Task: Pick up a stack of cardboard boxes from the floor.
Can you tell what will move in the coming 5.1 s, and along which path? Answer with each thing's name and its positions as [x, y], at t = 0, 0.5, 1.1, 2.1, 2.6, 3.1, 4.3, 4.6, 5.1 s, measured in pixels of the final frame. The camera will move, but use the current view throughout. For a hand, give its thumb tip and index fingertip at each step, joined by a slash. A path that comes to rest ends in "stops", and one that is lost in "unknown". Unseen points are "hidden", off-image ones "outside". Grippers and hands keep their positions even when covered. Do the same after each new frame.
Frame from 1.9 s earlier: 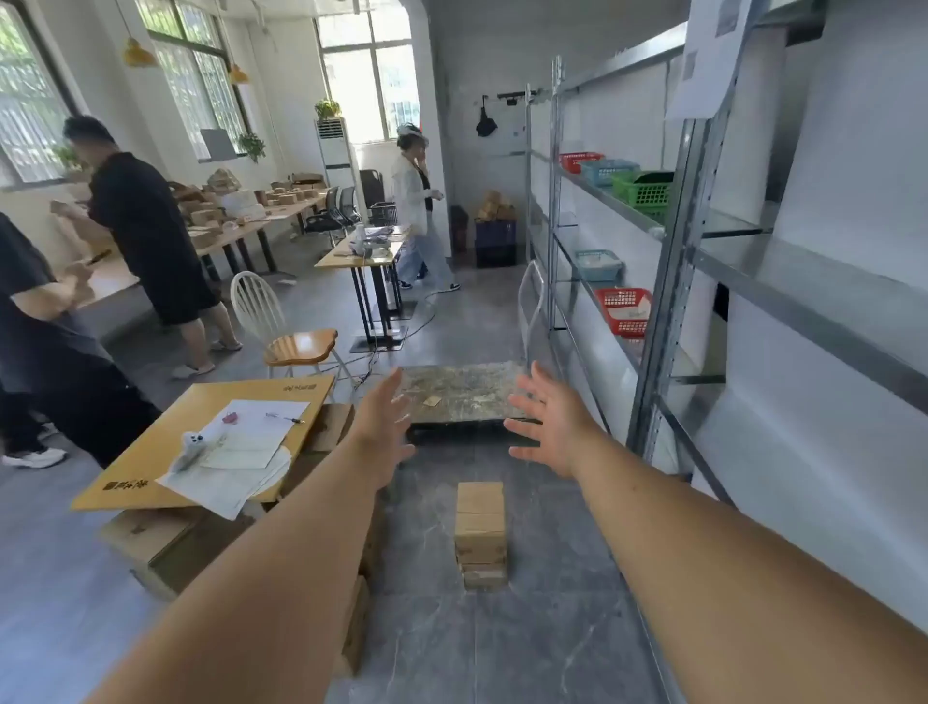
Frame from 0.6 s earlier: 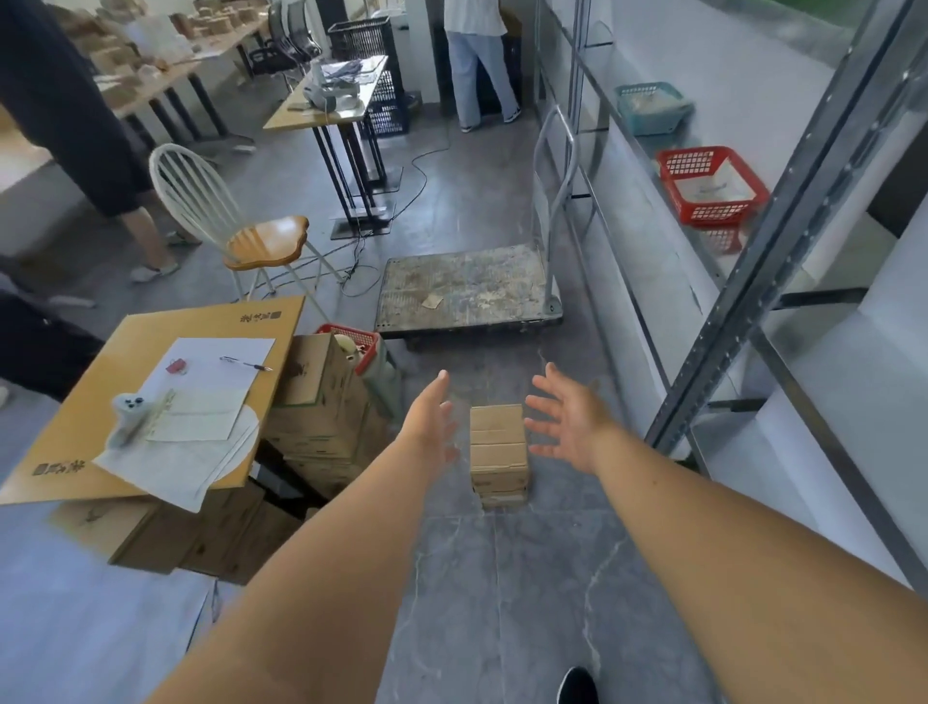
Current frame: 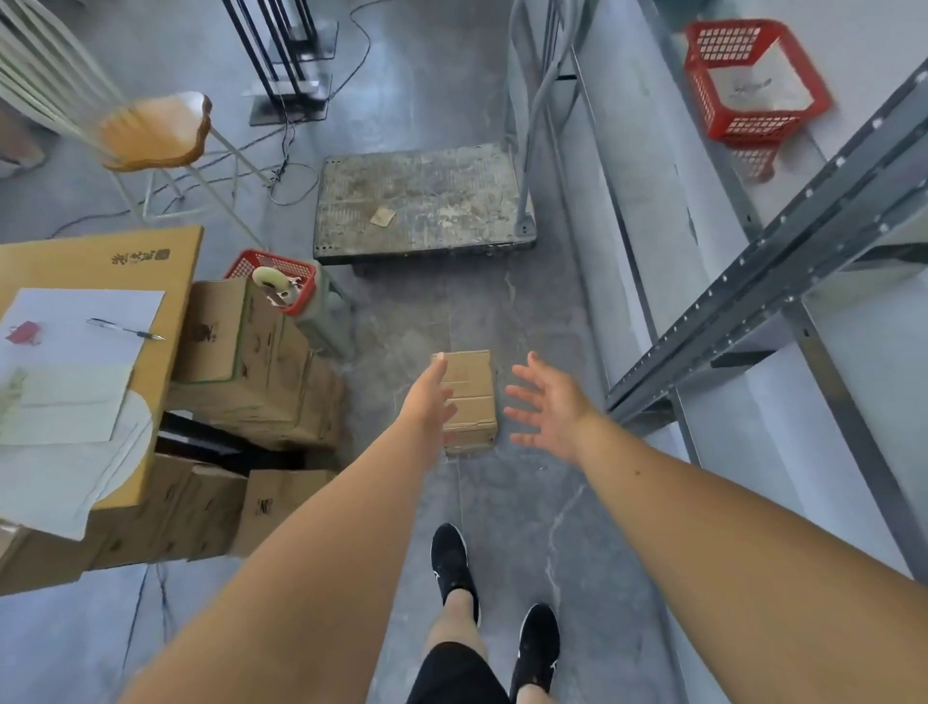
brown cardboard box with shipping label and yellow note: [468, 390] [468, 390] [468, 390] [468, 390] [464, 392] [465, 392] [466, 379] [471, 367] [473, 327]
left hand: [444, 352]/[445, 370] [431, 337]/[444, 353] [448, 351]/[451, 371] [435, 381]/[428, 394] [434, 384]/[434, 395] [436, 378]/[445, 395] [434, 360]/[444, 381] [434, 346]/[444, 369] [429, 303]/[441, 327]
right hand: [524, 356]/[507, 373] [502, 328]/[488, 344] [505, 343]/[497, 360] [486, 368]/[492, 380] [489, 379]/[479, 384] [491, 379]/[479, 389] [499, 362]/[487, 376] [504, 351]/[494, 365] [516, 312]/[501, 325]

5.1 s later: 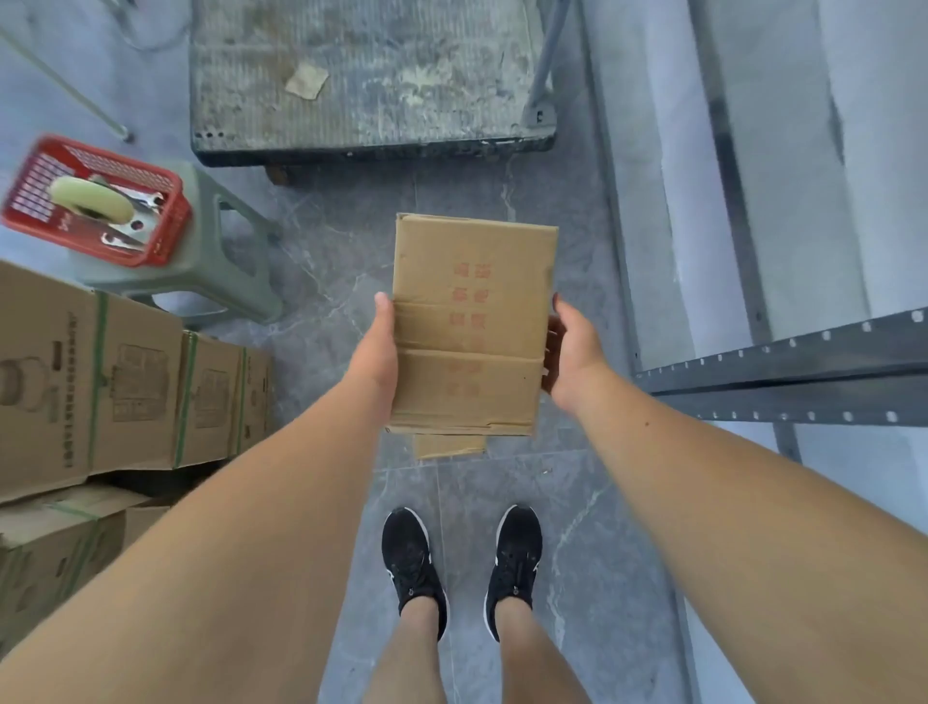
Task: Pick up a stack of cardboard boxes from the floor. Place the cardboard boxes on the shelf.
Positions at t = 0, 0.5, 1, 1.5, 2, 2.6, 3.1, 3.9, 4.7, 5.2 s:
brown cardboard box with shipping label and yellow note: [471, 325] [558, 33] hidden hidden hidden hidden hidden hidden hidden hidden
left hand: [387, 291]/[413, 329] outside/[412, 50] unknown
right hand: [551, 300]/[522, 323] outside/[668, 31] unknown

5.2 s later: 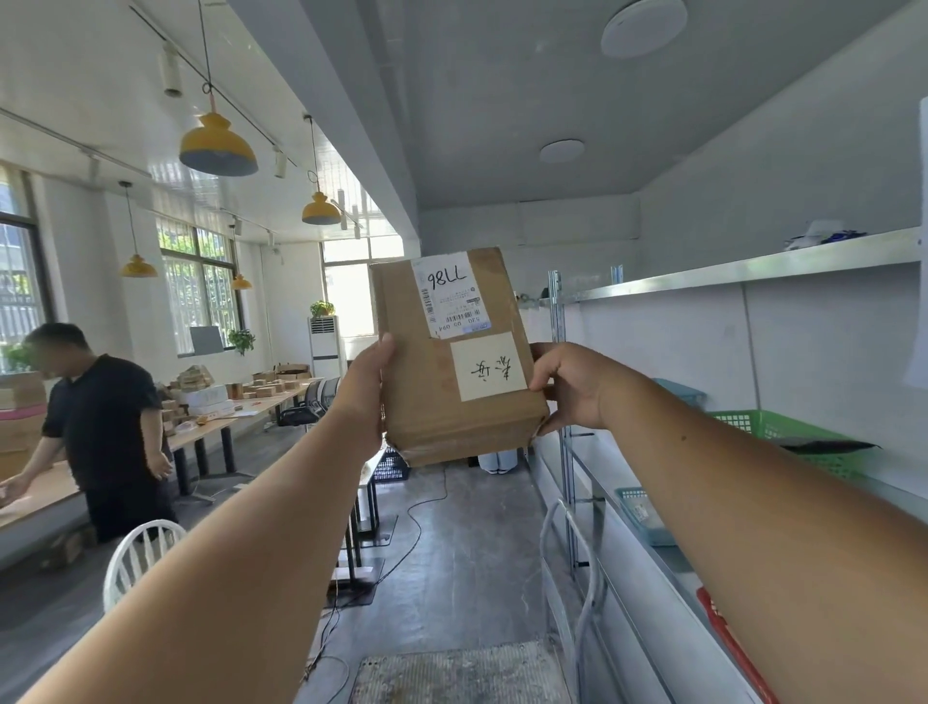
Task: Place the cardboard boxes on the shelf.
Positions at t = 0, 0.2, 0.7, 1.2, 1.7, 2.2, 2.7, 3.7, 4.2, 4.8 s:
brown cardboard box with shipping label and yellow note: [457, 357] [450, 356] [453, 355] [447, 356] [446, 347] [451, 337] [457, 329] [480, 332] [475, 325] [460, 333]
left hand: [396, 338]/[409, 347] [409, 362]/[396, 341] [381, 322]/[388, 335] [292, 273]/[351, 327] [312, 334]/[353, 344] [326, 375]/[367, 363] [348, 393]/[385, 359] [391, 401]/[404, 387] [304, 321]/[361, 347] [364, 392]/[391, 395]
right hand: [535, 394]/[505, 374] [534, 415]/[500, 368] [514, 402]/[499, 355] [499, 389]/[515, 346] [503, 337]/[528, 321] [513, 345]/[524, 338] [510, 344]/[522, 361] [525, 330]/[509, 337] [505, 320]/[510, 327] [494, 305]/[500, 320]

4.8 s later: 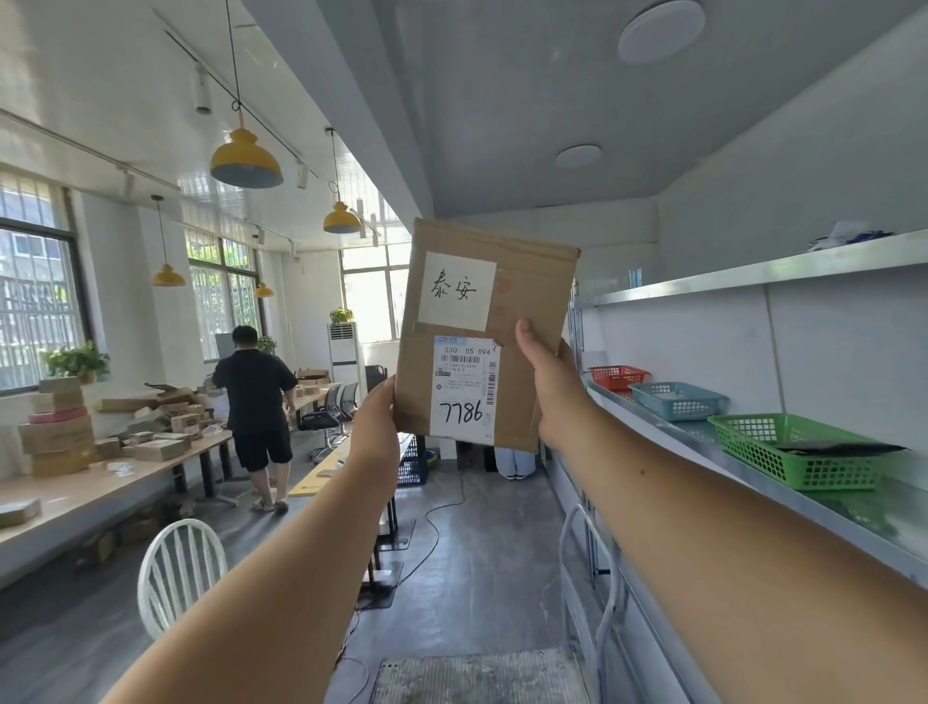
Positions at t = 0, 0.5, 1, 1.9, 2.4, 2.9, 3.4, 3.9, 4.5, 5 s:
brown cardboard box with shipping label and yellow note: [484, 335] [463, 333] [482, 326] [529, 390] [596, 400] [761, 444] outside hidden hidden hidden
left hand: [392, 392]/[418, 394] [381, 352]/[427, 359] [394, 332]/[437, 348] [446, 386]/[498, 401] [507, 397]/[566, 414] [632, 426]/[712, 451] outside unknown
right hand: [517, 307]/[521, 323] [549, 303]/[516, 330] [556, 305]/[518, 327] [585, 361]/[550, 385] [689, 374]/[626, 405] outside/[813, 464] unknown

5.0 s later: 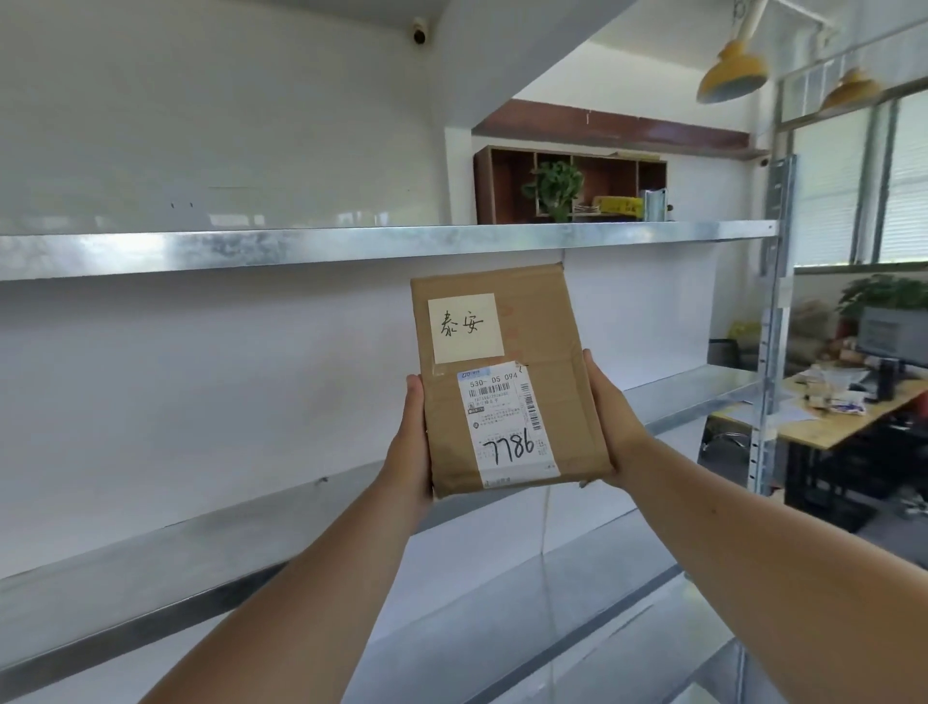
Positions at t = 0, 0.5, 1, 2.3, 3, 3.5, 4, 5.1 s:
brown cardboard box with shipping label and yellow note: [508, 380] [579, 393] [710, 385] [811, 347] [771, 331] [803, 335] [815, 359] [828, 466]
left hand: [412, 378]/[473, 388] [479, 376]/[540, 395] [602, 366]/[661, 386] [738, 337]/[773, 346] [724, 324]/[742, 334] [776, 332]/[788, 338] [795, 356]/[802, 363] [806, 471]/[820, 470]
right hand: [586, 355]/[530, 373] [668, 371]/[605, 388] [813, 368]/[735, 386] [883, 328]/[831, 347] [818, 314]/[778, 332] [836, 321]/[802, 337] [841, 342]/[810, 361] [843, 444]/[822, 468]

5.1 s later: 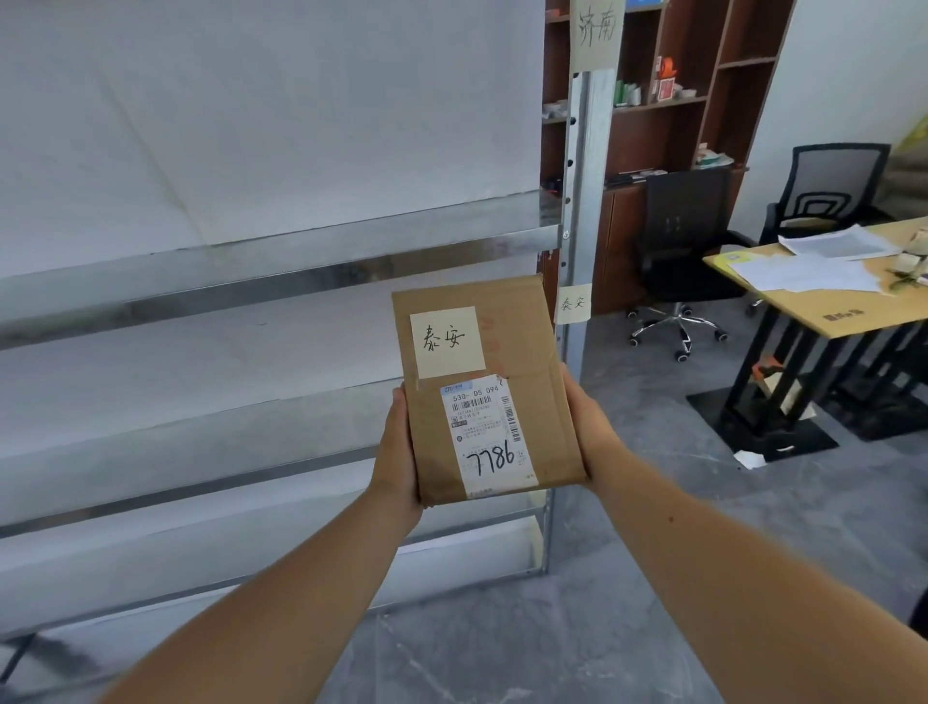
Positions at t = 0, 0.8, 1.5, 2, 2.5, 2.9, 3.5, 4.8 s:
brown cardboard box with shipping label and yellow note: [487, 390] [502, 406] [491, 400] [467, 402] [445, 402] [440, 397] [405, 379] [406, 367]
left hand: [395, 395]/[451, 395] [425, 411]/[473, 415] [414, 396]/[448, 407] [394, 385]/[425, 408] [386, 380]/[401, 402] [383, 368]/[390, 394] [360, 375]/[333, 347] [354, 378]/[352, 362]
right hand: [553, 360]/[524, 387] [563, 383]/[536, 406] [551, 383]/[528, 404] [533, 378]/[496, 407] [477, 396]/[474, 410] [464, 407]/[461, 414] [400, 386]/[446, 408] [396, 406]/[404, 407]

